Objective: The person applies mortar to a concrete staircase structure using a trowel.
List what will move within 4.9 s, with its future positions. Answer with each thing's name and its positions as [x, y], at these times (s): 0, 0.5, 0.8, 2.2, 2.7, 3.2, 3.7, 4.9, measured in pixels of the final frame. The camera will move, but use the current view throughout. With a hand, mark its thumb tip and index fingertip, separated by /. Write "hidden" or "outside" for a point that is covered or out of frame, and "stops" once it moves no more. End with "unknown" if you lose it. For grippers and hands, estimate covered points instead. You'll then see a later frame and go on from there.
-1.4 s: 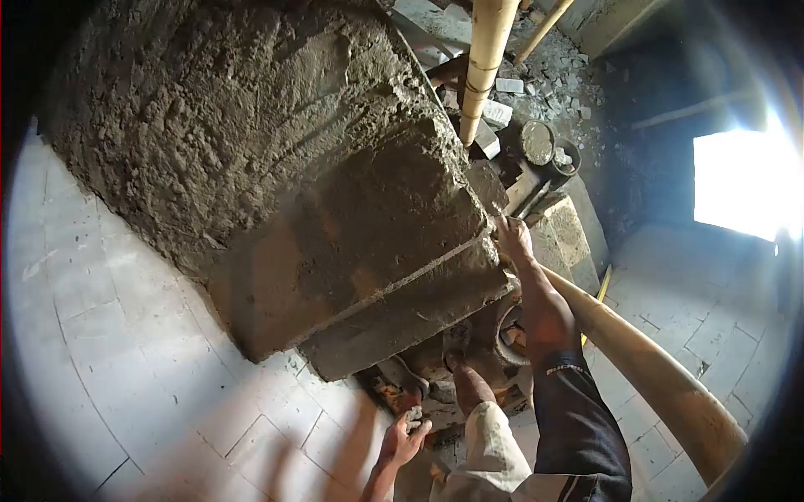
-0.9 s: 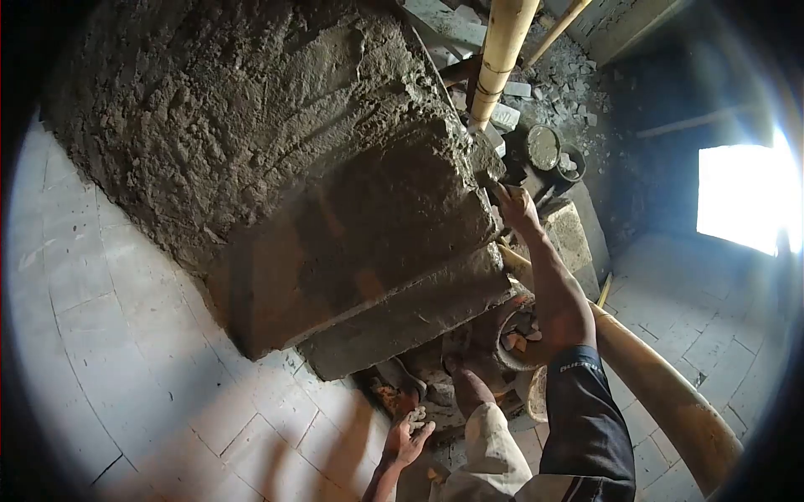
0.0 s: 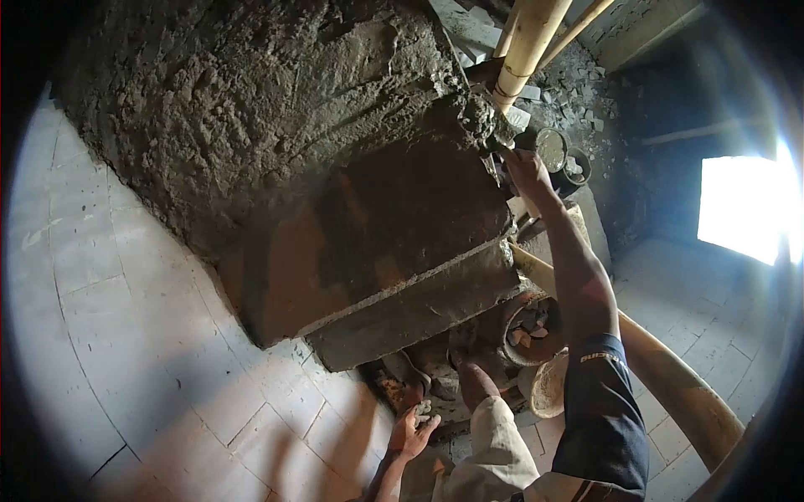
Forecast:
wooden-handled steel trowel: [498, 139] [505, 186] [435, 265] [462, 255] [271, 289] [337, 262] [403, 218] [412, 272]
small grey lump of mortar: [422, 410] [404, 423] [371, 432] [365, 461] [351, 467] [354, 465] [376, 460] [346, 458]
left hand: [435, 417]/[428, 407] [419, 429]/[409, 413] [383, 444]/[377, 425] [373, 466]/[371, 455] [358, 470]/[357, 460] [362, 468]/[361, 457] [387, 464]/[384, 454] [353, 460]/[353, 455]
right hand: [505, 150]/[509, 169] [509, 190]/[506, 207] [445, 293]/[443, 294] [453, 277]/[461, 270] [271, 295]/[277, 303] [343, 287]/[341, 278] [416, 239]/[408, 243] [420, 291]/[419, 295]

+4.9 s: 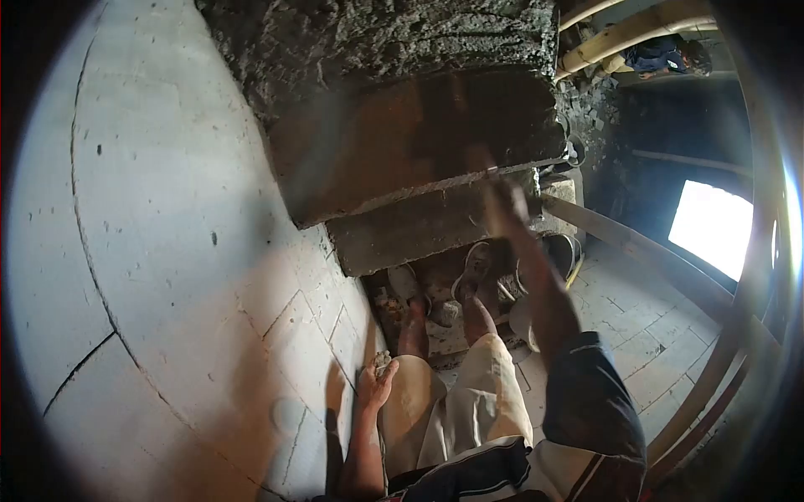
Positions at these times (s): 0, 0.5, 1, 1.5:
wooden-handled steel trowel: [485, 169] [469, 151] [572, 143] [362, 203]
small grey lump of mortar: [382, 364] [452, 347] [446, 352] [420, 357]
left hand: [393, 364]/[387, 361] [467, 350]/[452, 340] [461, 353]/[448, 344] [435, 359]/[426, 350]
right hand: [490, 187]/[485, 191] [479, 176]/[473, 182] [572, 150]/[563, 155] [381, 231]/[383, 234]

